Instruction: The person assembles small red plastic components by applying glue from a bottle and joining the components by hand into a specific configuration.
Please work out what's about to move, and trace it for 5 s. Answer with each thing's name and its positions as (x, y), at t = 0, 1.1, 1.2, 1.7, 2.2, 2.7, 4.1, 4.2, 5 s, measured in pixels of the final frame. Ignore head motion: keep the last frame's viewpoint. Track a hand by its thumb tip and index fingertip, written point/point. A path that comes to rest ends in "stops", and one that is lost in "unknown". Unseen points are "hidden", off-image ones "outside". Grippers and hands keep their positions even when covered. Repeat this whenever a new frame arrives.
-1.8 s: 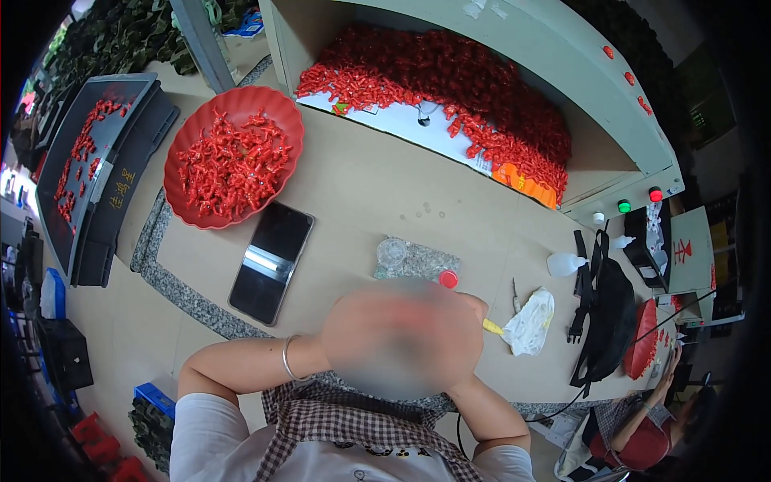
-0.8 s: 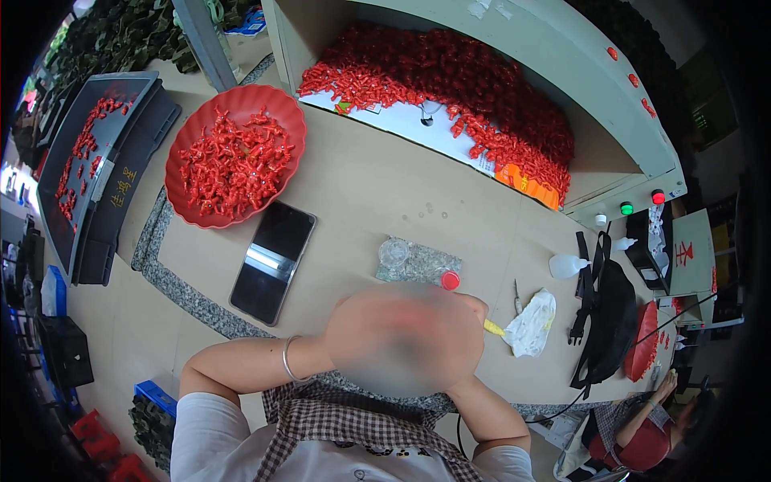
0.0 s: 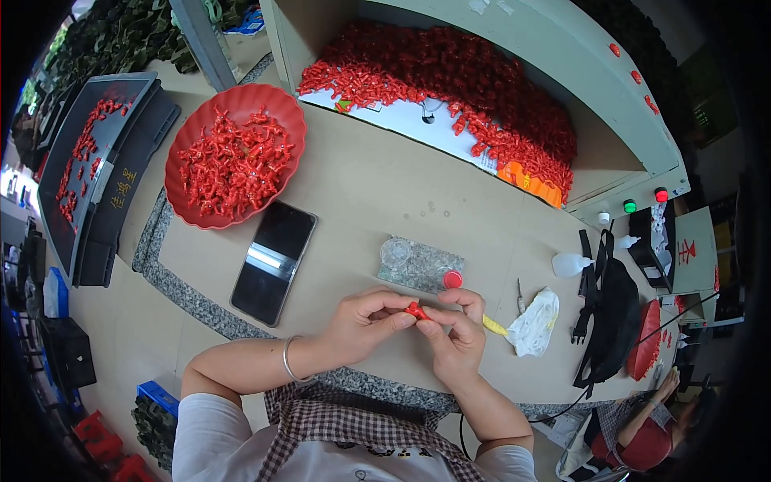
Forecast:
small red plastic limb piece: hidden hidden hidden hidden hidden (414, 217) (467, 282) stops
right hand: (419, 323)/(423, 311) (435, 316)/(445, 287) (434, 316)/(445, 286) (459, 228)/(460, 214) (350, 116)/(345, 108) (422, 215)/(422, 208) (474, 282)/(476, 281) (474, 280)/(477, 279) (465, 282)/(469, 283)

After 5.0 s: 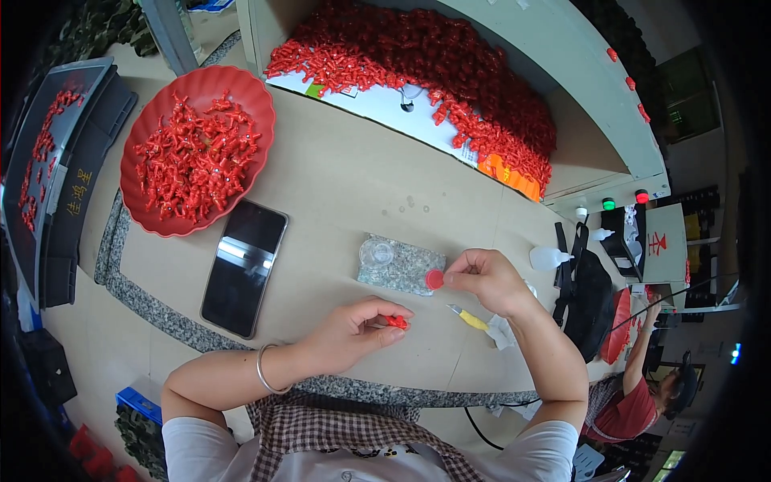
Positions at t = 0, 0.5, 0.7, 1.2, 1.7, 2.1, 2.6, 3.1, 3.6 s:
red plastic figure assembly: (396, 322) (394, 311) (395, 304) (399, 312) stops
small red plastic limb piece: (442, 280) (445, 293) (429, 308) (414, 324) stops
left hand: (398, 335)/(409, 317) (395, 322)/(405, 303) (394, 316)/(404, 297) (394, 321)/(408, 302) stops
right hand: (446, 279)/(449, 279) (452, 303)/(455, 295) (439, 317)/(441, 315) (420, 330)/(425, 324) (413, 328)/(421, 322) (414, 328)/(421, 325) (414, 325)/(423, 324) (414, 319)/(424, 315) (417, 321)/(424, 318)

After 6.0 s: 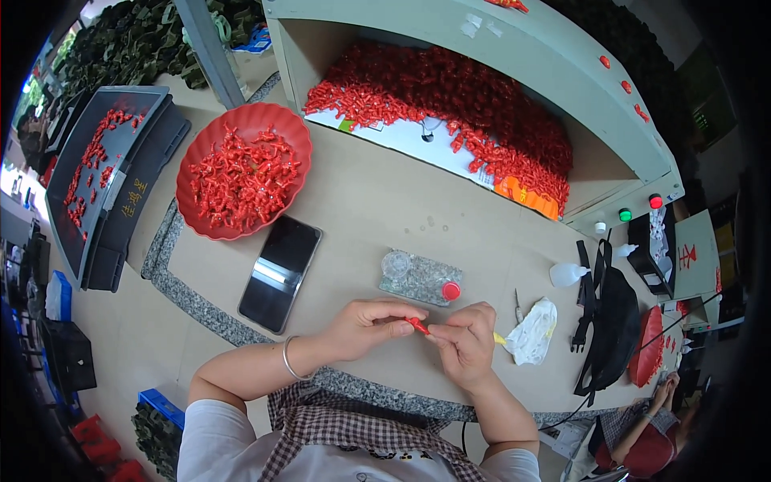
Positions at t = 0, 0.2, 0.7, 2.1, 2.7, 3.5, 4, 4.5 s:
right hand: (429, 335)/(434, 330) (428, 332)/(433, 327) (427, 331)/(433, 327) (436, 326)/(444, 298) (439, 320)/(443, 298) (436, 319)/(438, 305) stops

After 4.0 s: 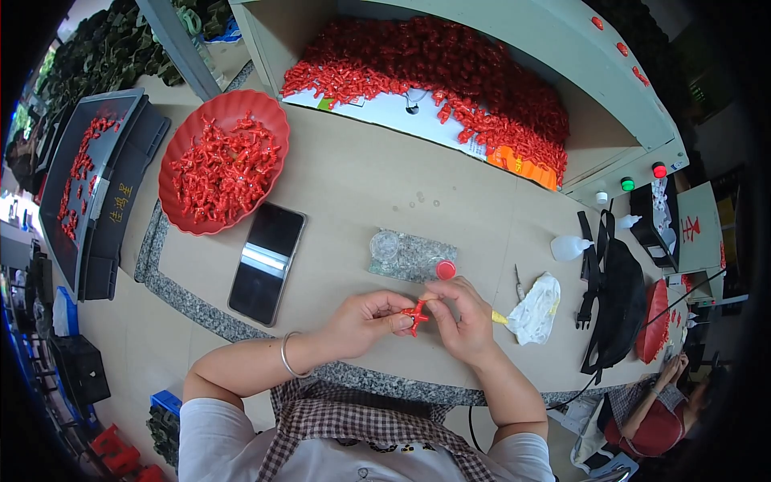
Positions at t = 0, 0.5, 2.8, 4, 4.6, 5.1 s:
red plastic figure assembly: (414, 315) (415, 315) (415, 315) (414, 300) (412, 295) (407, 295)
left hand: (406, 316)/(415, 308) (405, 317)/(414, 307) (405, 317)/(414, 307) (404, 309)/(413, 290) (387, 281)/(397, 268) (385, 270)/(389, 267)
right hand: (431, 301)/(432, 286) (432, 301)/(431, 285) (433, 300)/(430, 286) (429, 303)/(437, 271) (432, 294)/(436, 263) (425, 294)/(429, 263)

